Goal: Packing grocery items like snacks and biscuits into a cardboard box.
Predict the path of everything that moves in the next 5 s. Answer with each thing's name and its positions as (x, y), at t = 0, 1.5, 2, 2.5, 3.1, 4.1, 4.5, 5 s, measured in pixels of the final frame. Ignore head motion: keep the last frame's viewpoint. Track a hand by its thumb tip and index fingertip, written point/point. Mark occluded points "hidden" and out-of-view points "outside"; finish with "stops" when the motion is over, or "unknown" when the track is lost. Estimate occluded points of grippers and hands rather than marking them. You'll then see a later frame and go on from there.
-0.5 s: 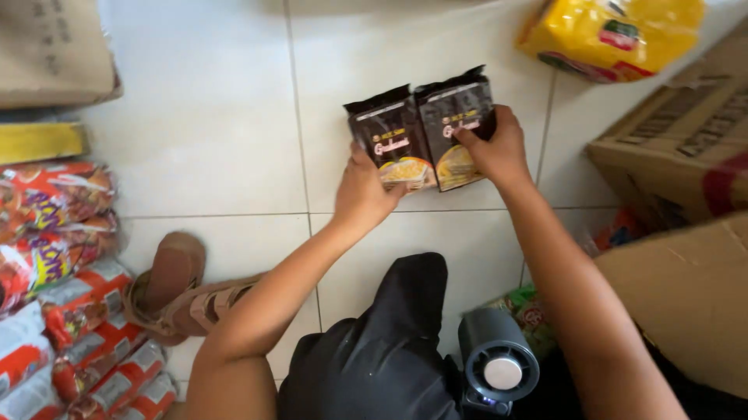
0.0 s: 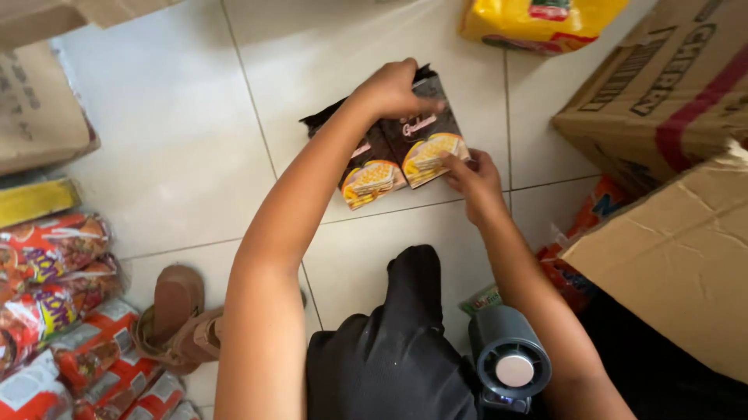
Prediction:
dark brown M.Y. San Grahams cracker pack: (427, 132) outside outside outside outside outside outside outside
right hand: (447, 154)/(463, 152) outside outside outside outside outside outside (549, 254)/(540, 219)

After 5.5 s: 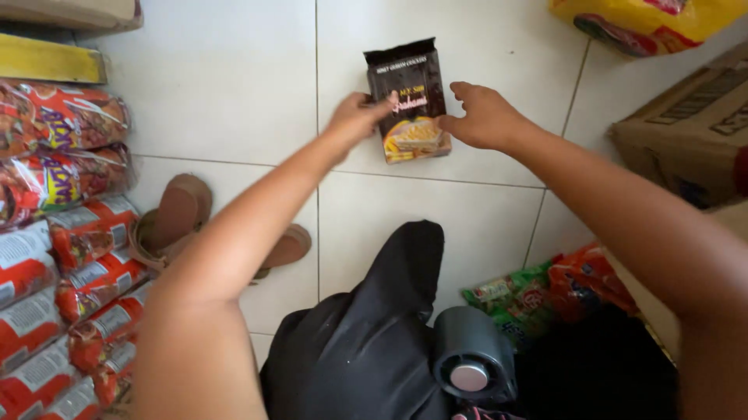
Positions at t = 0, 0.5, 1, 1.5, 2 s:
dark brown M.Y. San Grahams cracker pack: (408, 102) (422, 111) (626, 168) outside outside
left hand: (393, 96)/(379, 108) (410, 124)/(390, 115) (568, 180)/(564, 120) outside outside
right hand: (442, 124)/(456, 88) (440, 123)/(457, 99) (660, 244)/(687, 162) outside outside

